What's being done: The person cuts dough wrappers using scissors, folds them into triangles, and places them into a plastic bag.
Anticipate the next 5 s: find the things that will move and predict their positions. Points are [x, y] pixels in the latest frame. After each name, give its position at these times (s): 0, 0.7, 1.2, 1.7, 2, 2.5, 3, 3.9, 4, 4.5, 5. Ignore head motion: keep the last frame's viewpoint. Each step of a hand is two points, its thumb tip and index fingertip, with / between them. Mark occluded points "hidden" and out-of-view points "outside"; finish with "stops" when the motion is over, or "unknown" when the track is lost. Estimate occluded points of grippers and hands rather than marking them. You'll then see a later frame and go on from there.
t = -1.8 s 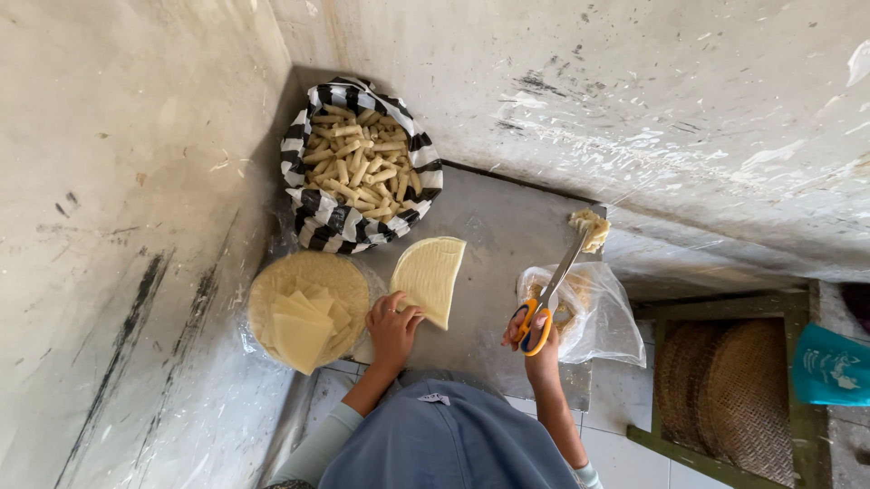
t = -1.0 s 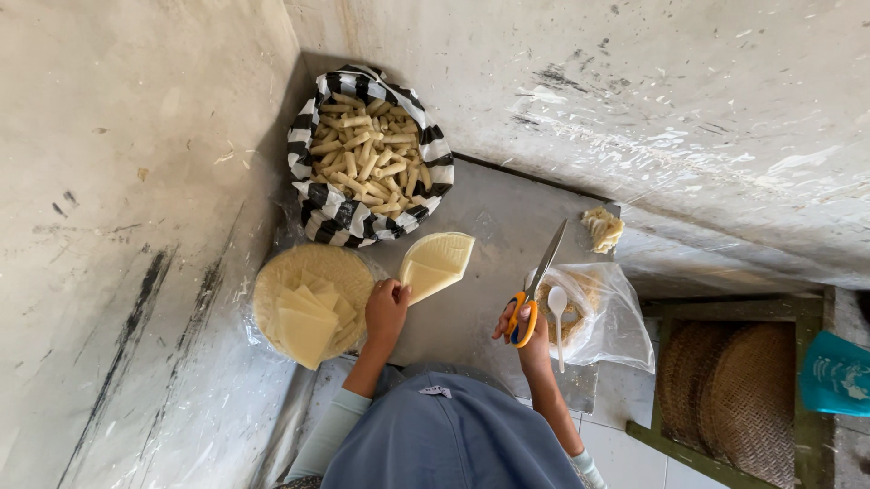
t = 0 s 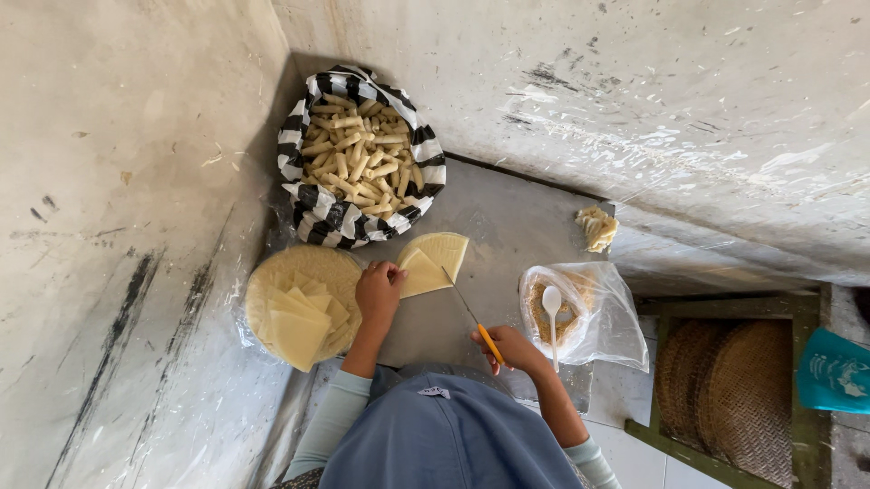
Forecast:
orange-handled scissors: [476, 322] [474, 325] [472, 325] [471, 326] [483, 335] [494, 341] [495, 334] [475, 343] [479, 345] [464, 363] [458, 366]
folded dough wrapper: [432, 262] [431, 264] [435, 261] [433, 262] [434, 261] [476, 261] [486, 265] [431, 292] [432, 287] [426, 319] [422, 321]
left hand: [405, 272]/[395, 275] [401, 273]/[389, 266] [408, 264]/[394, 252] [415, 267]/[401, 255] [417, 263]/[407, 258] [452, 265]/[444, 255] [459, 271]/[450, 261] [428, 282]/[426, 282] [427, 282]/[426, 279] [414, 319]/[413, 319] [415, 320]/[414, 321]
right hand: [473, 333]/[487, 354] [471, 337]/[487, 357] [470, 338]/[486, 358] [469, 338]/[483, 359] [484, 350]/[484, 362] [500, 370]/[478, 360] [496, 365]/[491, 357] [478, 359]/[480, 369] [480, 360]/[483, 370] [467, 371]/[472, 394] [456, 370]/[467, 394]

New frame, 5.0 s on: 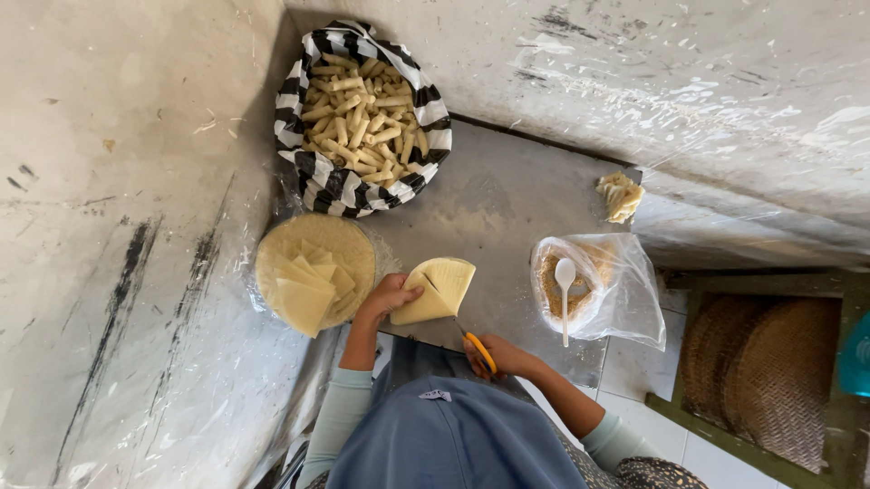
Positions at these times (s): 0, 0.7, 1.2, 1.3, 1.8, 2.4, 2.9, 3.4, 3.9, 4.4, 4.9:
orange-handled scissors: [465, 336] [464, 309] [443, 357] [438, 360] [427, 364] [433, 351] [420, 353] [425, 349] [414, 356] [420, 352] [426, 347]
folded dough wrapper: [431, 291] [429, 292] [409, 209] [404, 209] [388, 200] [391, 205] [384, 227] [386, 226] [378, 246] [397, 247] [408, 255]
left hand: [423, 290]/[423, 291] [424, 281]/[429, 278] [393, 219]/[411, 202] [390, 216]/[409, 201] [370, 214]/[384, 202] [372, 216]/[385, 204] [377, 228]/[392, 205] [368, 232]/[378, 214] [372, 238]/[381, 221] [376, 243]/[389, 227] [388, 249]/[396, 232]
right hand: [462, 340]/[474, 364] [465, 322]/[466, 333] [464, 393]/[438, 364] [460, 394]/[435, 365] [454, 390]/[426, 364] [457, 372]/[425, 347] [462, 388]/[421, 352] [472, 383]/[423, 350] [454, 389]/[428, 359] [453, 388]/[426, 345] [462, 381]/[429, 345]

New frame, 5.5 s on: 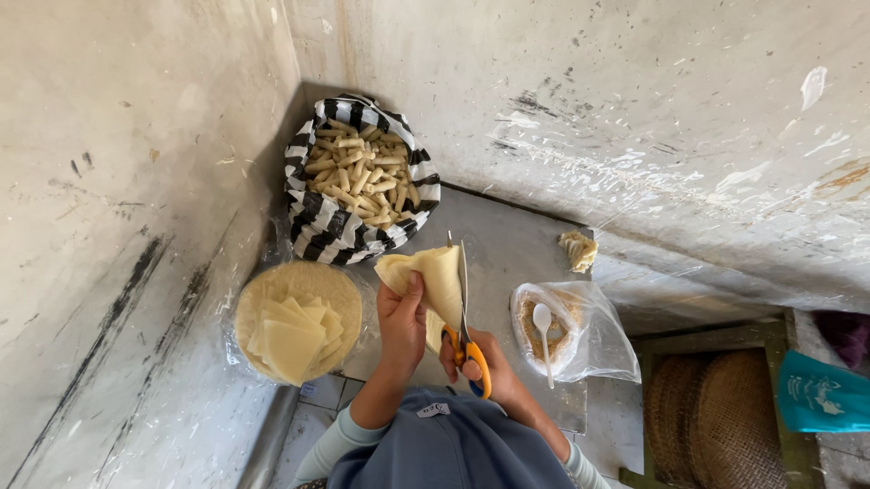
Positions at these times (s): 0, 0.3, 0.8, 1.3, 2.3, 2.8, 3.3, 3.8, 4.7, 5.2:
orange-handled scissors: [464, 336] [465, 328] [486, 283] [479, 258] stops
folded dough wrapper: [430, 278] [425, 275] [366, 282] [317, 312] [306, 335] [274, 357] [298, 331] hidden hidden hidden
wedge of dough wrapper: [435, 331] [435, 331] [435, 331] [435, 331] [428, 329] [283, 365] [263, 285] hidden hidden hidden
clear plastic bag: hidden hidden hidden hidden hidden hidden hidden [256, 280] [169, 269] [409, 290]
clear plastic bag: hidden hidden hidden hidden hidden hidden hidden [317, 233] [474, 272] [419, 349]
left hand: [409, 277]/[417, 266] [404, 273]/[409, 265] [347, 287]/[348, 278] [298, 318]/[298, 308] [296, 331]/[274, 325] [281, 327]/[271, 313] [293, 324]/[252, 316] [265, 286]/[243, 272] [163, 332]/[183, 336] [406, 311]/[398, 307]
right hand: [476, 371]/[449, 357] [475, 364]/[458, 359] [487, 301]/[498, 302] [485, 277]/[493, 263] [441, 325]/[443, 307] [313, 345]/[309, 323] [285, 274]/[280, 253] [338, 247]/[330, 248] [534, 227]/[534, 226] [426, 374]/[436, 315]

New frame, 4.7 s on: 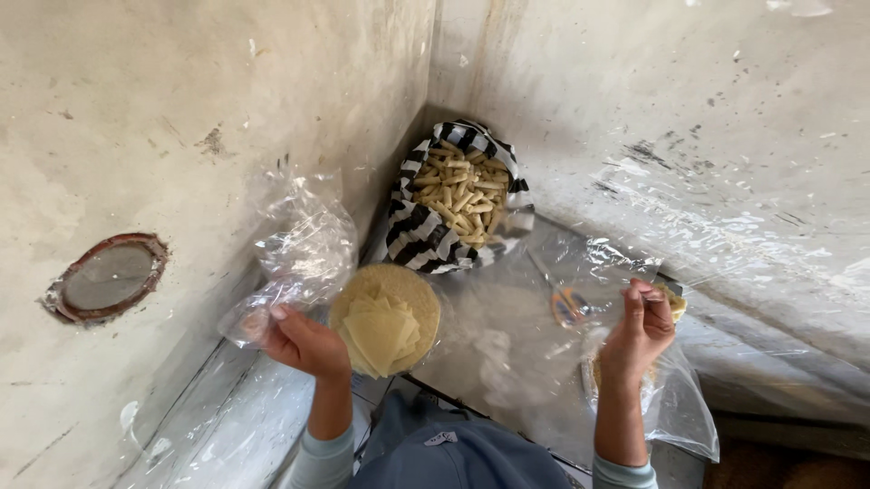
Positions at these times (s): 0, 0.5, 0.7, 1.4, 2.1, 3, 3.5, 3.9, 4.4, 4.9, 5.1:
clear plastic bag: [296, 254] [479, 318] [482, 317] [504, 311] [509, 320] [530, 313] [561, 326] [522, 310] stops
clear plastic bag: [557, 319] [480, 379] [483, 382] [536, 423] [593, 468] [570, 453] [575, 385] [526, 397] [468, 359] [447, 331] [436, 323]
left hand: [280, 307]/[294, 314] [472, 337]/[464, 331] [475, 340]/[470, 336] [453, 327]/[447, 324] [458, 320]/[433, 319] [479, 320]/[469, 314] [487, 369]/[456, 344] [473, 371]/[474, 370] [423, 364]/[422, 364] [426, 375]/[409, 356] [443, 354]/[439, 345]
right hand: [631, 289]/[632, 289] [481, 405]/[504, 350] [494, 389]/[507, 347] [588, 448]/[577, 439] outside/[617, 487] [597, 483]/[598, 448] [604, 435]/[614, 393] [590, 392]/[594, 362] [518, 371]/[541, 330] [500, 341]/[508, 339] [449, 382]/[460, 377]

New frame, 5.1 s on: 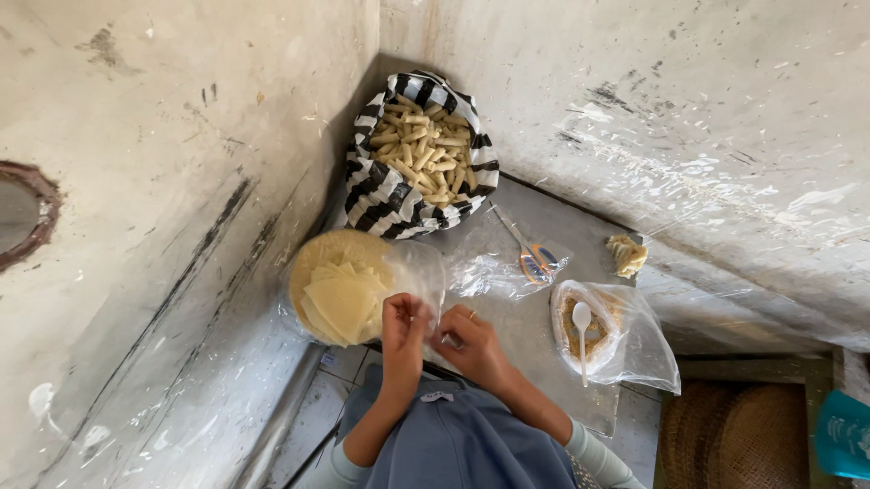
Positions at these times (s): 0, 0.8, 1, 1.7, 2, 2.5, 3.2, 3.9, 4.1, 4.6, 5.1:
pile of triangular dough wrappers: [343, 299] [342, 298] [347, 299] [455, 274] [412, 309] [436, 261] [363, 296] [367, 299] [368, 309] [371, 325] [472, 285]
clear plastic bag: [412, 283] [218, 442] [260, 416] [328, 345] [314, 362] [312, 354] [288, 386] [291, 383] [290, 380] [299, 377] [328, 347]
left hand: [422, 313]/[416, 304] [176, 469]/[173, 469] [225, 414]/[227, 406] [304, 340]/[303, 337] [339, 318]/[336, 317] [268, 357]/[263, 351] [243, 385]/[242, 379] [247, 380]/[245, 377] [249, 378]/[247, 375] [255, 371]/[251, 366] [331, 323]/[332, 317]
right hand: [430, 340]/[441, 334] [349, 313]/[335, 260] [356, 319]/[344, 266] [468, 275]/[433, 251] [432, 308]/[402, 289] [456, 266]/[431, 254] [371, 315]/[363, 278] [365, 320]/[359, 262] [376, 336]/[366, 271] [379, 348]/[368, 293] [483, 292]/[454, 263]

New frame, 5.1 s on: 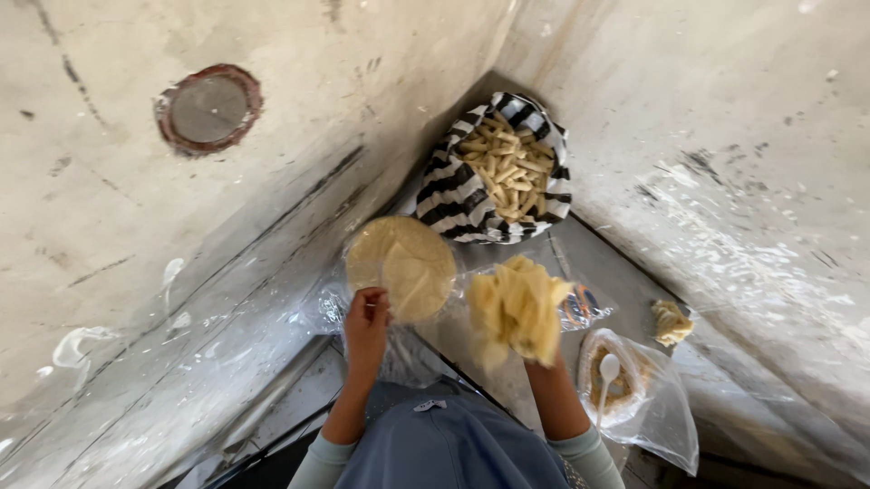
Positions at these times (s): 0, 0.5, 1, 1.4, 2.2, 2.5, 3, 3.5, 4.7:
pile of triangular dough wrappers: [517, 310] [463, 384] [501, 369] [452, 392] [511, 365] [496, 412] [405, 361] [392, 332] [362, 287]
clear plastic bag: [374, 319] [419, 323] [439, 330] [465, 373] [540, 400] [521, 423] [426, 353] [390, 335] [362, 292]
left hand: [384, 299]/[385, 294] [468, 316]/[469, 311] [499, 416]/[489, 388] [504, 403]/[504, 394] [566, 446]/[536, 397] [492, 418]/[458, 342] [394, 368]/[381, 334] [385, 351]/[375, 315] [364, 283]/[336, 266]
right hand: [533, 317]/[510, 282] [477, 404]/[460, 355] [523, 352]/[490, 339] [471, 403]/[476, 368] [504, 390]/[515, 347] [504, 429]/[502, 349] [444, 342]/[436, 314] [365, 325]/[357, 307] [414, 286]/[428, 267]

